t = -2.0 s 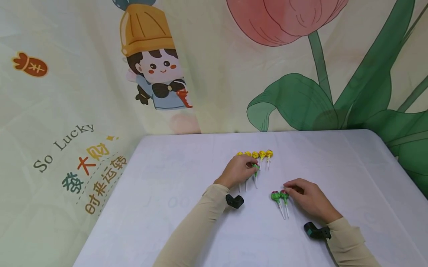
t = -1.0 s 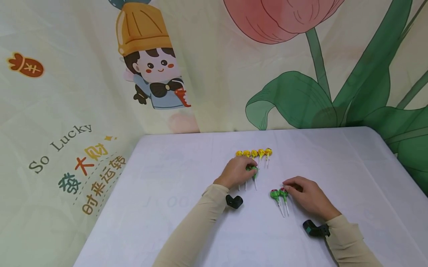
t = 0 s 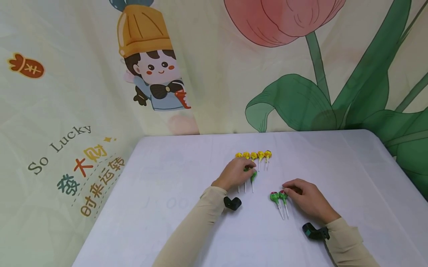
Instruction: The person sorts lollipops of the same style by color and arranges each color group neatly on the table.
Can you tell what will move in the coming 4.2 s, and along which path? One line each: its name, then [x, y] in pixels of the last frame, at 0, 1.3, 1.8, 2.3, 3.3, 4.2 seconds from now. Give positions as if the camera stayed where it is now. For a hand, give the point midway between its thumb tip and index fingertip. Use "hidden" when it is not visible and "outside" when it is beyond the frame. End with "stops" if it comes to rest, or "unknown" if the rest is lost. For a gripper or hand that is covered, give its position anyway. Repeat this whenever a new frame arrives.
left hand: [243, 168] [252, 185] [256, 190] [260, 191] [263, 195] [262, 196]

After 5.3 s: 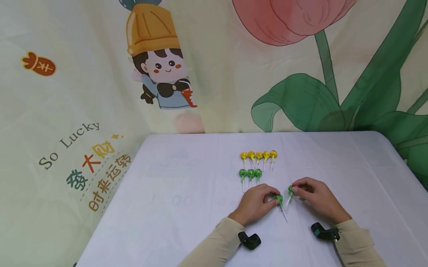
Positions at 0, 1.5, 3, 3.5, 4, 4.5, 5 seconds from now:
green lollipop: [292, 191] [285, 174] [268, 170] [266, 172] stops
right hand: [279, 186] [273, 170] [255, 164] [252, 168] [252, 170] [253, 170] [258, 167]

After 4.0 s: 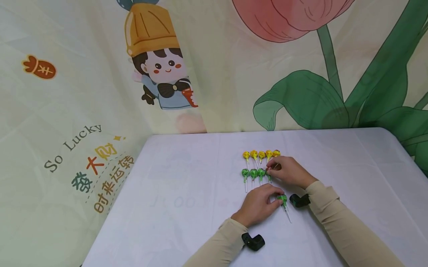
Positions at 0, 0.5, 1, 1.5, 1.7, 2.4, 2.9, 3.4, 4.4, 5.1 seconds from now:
green lollipop: [284, 200] [283, 199] [283, 199] [283, 200] [283, 200] [281, 196] [275, 189] [274, 185] [274, 170] [277, 168]
left hand: [271, 196] [271, 196] [271, 196] [271, 196] [270, 196] [268, 193] [263, 186] [262, 181] [263, 166] [266, 165]
right hand: [255, 169] [256, 169] [260, 166] [262, 169] [264, 170] [272, 176] [277, 179] stops

